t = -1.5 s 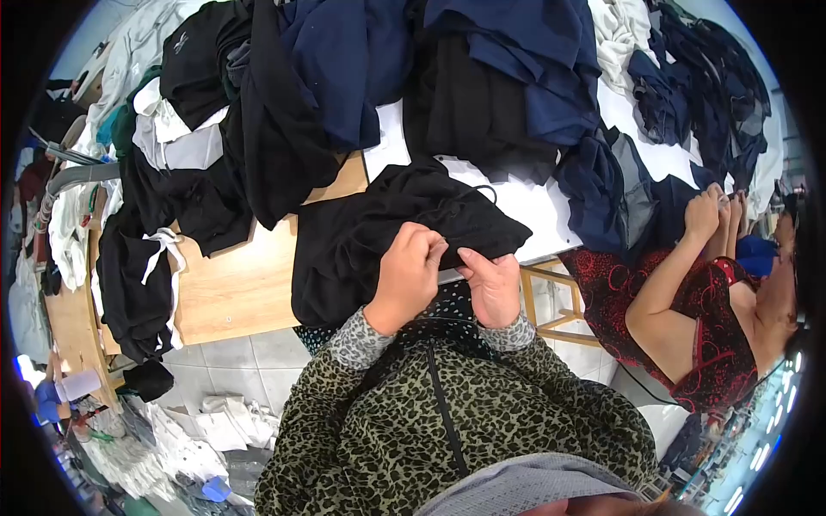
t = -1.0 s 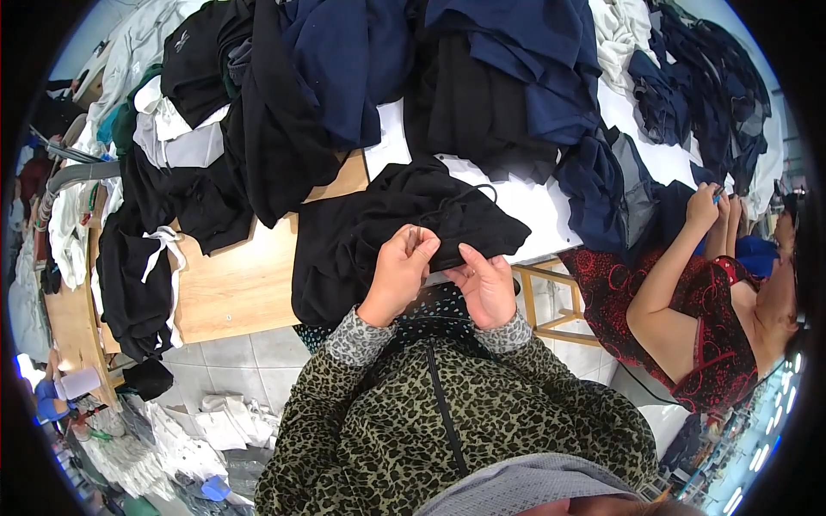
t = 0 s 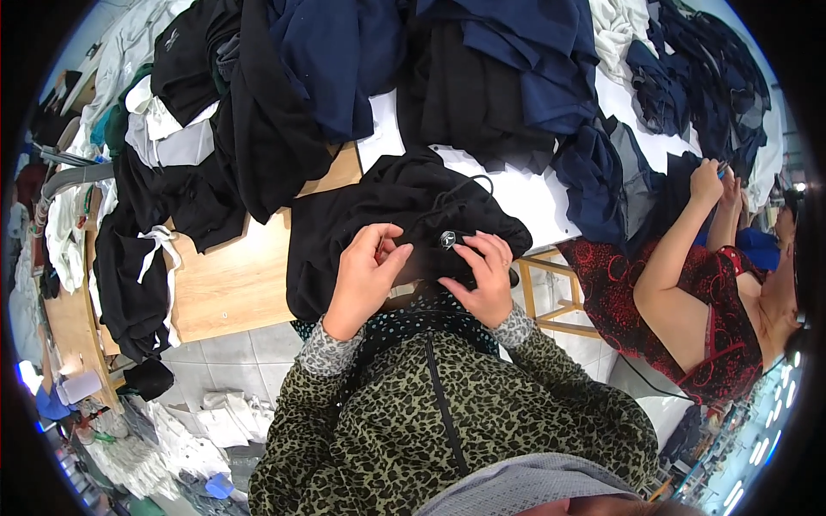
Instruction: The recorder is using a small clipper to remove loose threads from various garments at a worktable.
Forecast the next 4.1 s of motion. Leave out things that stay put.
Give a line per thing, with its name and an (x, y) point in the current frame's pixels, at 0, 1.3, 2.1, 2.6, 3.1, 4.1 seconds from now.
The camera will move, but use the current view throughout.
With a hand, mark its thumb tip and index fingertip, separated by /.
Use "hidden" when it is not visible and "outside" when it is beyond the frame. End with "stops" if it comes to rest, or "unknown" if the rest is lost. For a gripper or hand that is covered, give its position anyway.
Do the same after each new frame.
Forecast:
black drawstring pants: (387, 210) (356, 217) (355, 212) (360, 221) stops
metal thread snips: (382, 250) (408, 244) (403, 248) (401, 250) (407, 249) (412, 246)
left hand: (407, 248)/(398, 236) (415, 244)/(410, 226) (413, 220)/(413, 227) (412, 267)/(391, 231) (419, 264)/(396, 240) (424, 259)/(405, 240)
right hand: (450, 277)/(460, 249) (424, 250)/(424, 232) (426, 252)/(430, 239) (423, 241)/(425, 229) (427, 244)/(425, 232) (430, 245)/(431, 235)

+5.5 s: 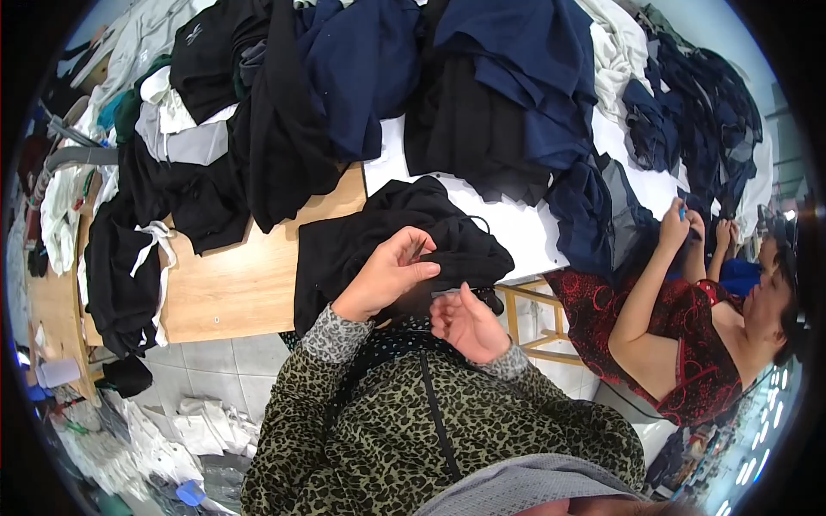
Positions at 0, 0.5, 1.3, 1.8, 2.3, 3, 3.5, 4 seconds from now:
right hand: (470, 280)/(447, 293) (482, 249)/(468, 251) (502, 238)/(479, 232) (493, 239)/(474, 233) (454, 282)/(453, 245) (452, 267)/(455, 257) (449, 245)/(448, 240) (434, 269)/(438, 259)

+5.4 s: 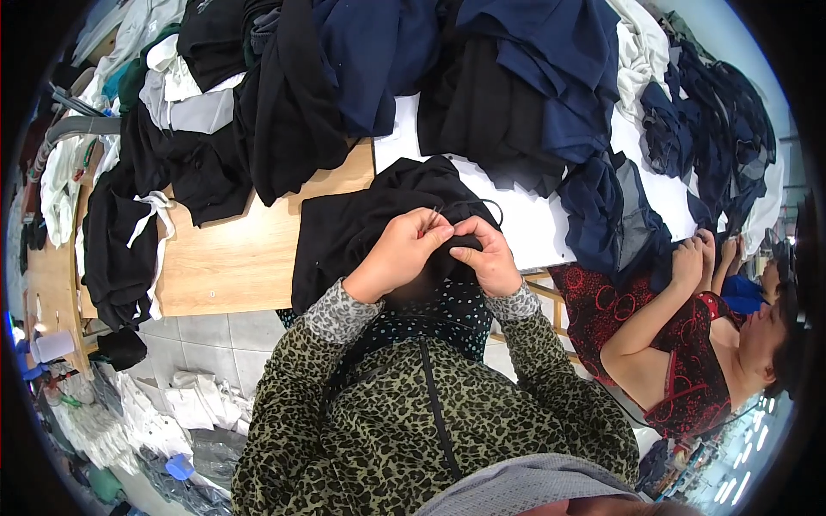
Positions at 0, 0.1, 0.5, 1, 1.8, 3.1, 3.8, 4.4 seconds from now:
metal thread snips: (430, 219) (427, 218) (436, 240) (442, 247) (428, 230) (427, 235) (464, 251) (436, 227)
left hand: (449, 230)/(446, 232) (449, 228)/(448, 232) (435, 259)/(439, 223) (441, 263)/(435, 242) (431, 245)/(431, 222) (452, 236)/(451, 234) (447, 253)/(446, 245) (449, 245)/(444, 242)

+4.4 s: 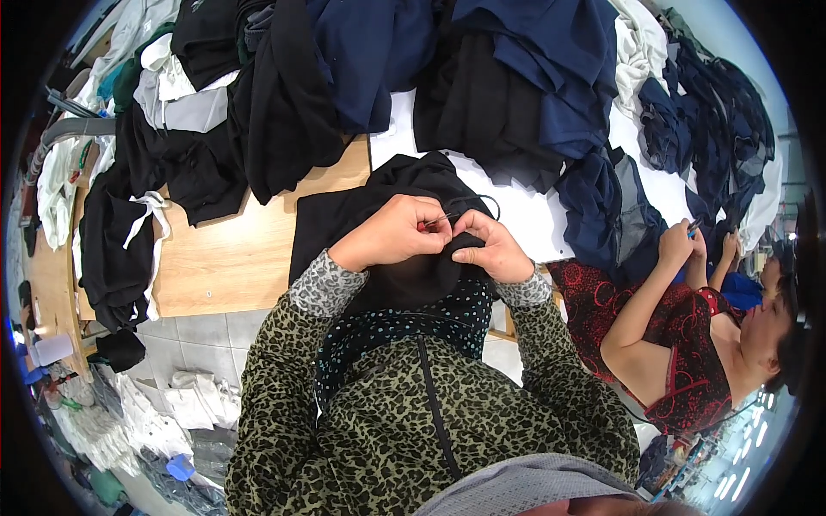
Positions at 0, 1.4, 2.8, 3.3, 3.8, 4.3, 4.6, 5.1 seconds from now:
metal thread snips: (432, 223) (441, 250) (428, 243) (417, 241) (420, 222) (450, 235) (429, 229) (424, 218)
left hand: (446, 242)/(441, 239) (445, 266)/(435, 235) (462, 261)/(461, 224) (449, 256)/(444, 223) (449, 245)/(449, 222) (451, 233)/(449, 228) (449, 224)/(444, 225) (447, 217)/(444, 223)
right hand: (451, 258)/(453, 235) (461, 253)/(470, 232) (468, 250)/(473, 223) (465, 251)/(469, 222) (468, 248)/(464, 216) (464, 241)/(457, 219) (464, 237)/(458, 223) (453, 251)/(458, 216)

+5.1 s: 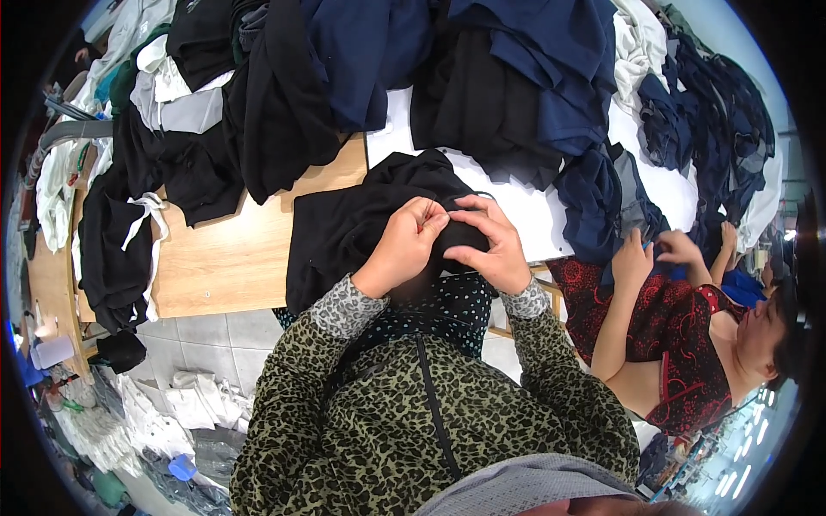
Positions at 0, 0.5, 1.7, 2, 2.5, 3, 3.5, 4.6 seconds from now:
black drawstring pants: (379, 204) (374, 203) (380, 196) (381, 190) (380, 191) (378, 192) (396, 225) (392, 226)
metal thread snips: (422, 216) (418, 205) (434, 226) (438, 227) (440, 224) (436, 229) (369, 292) (283, 292)
left hand: (446, 216)/(442, 222) (443, 209)/(439, 211) (437, 244)/(435, 205) (436, 239)/(429, 214) (438, 236)/(431, 208) (434, 238)/(428, 211) (387, 280)/(383, 247) (296, 266)/(293, 251)
right hand: (451, 250)/(456, 215) (453, 235)/(456, 221) (463, 215)/(459, 217) (463, 214)/(459, 217) unknown

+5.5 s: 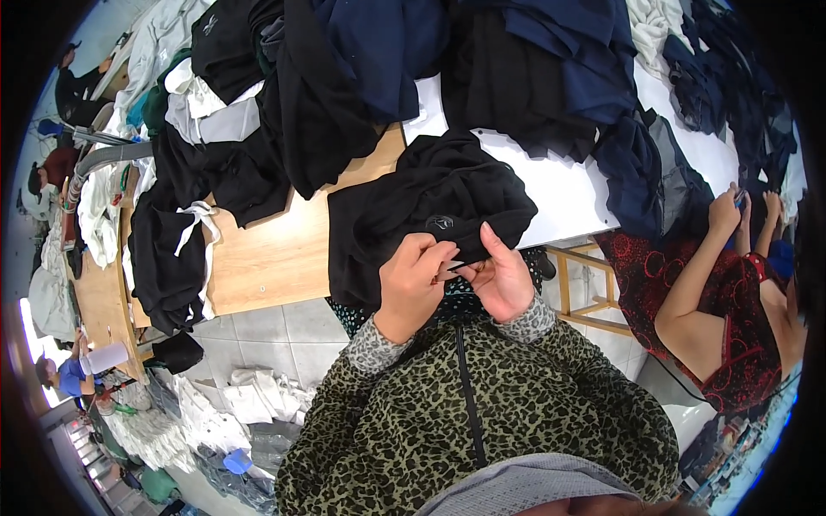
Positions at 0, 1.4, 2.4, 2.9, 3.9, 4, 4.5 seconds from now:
metal thread snips: (448, 268) (362, 269) (394, 254) (412, 246) (426, 253) (418, 253) (398, 267)
left hand: (451, 254)/(453, 243) (379, 246)/(372, 234) (447, 257)/(447, 246) (436, 251)/(426, 224) (426, 268)/(417, 246) (420, 268)/(408, 243) (414, 266)/(400, 234)
right hand: (490, 227)/(468, 227) (502, 221)/(479, 217) (468, 242)/(465, 230) stops

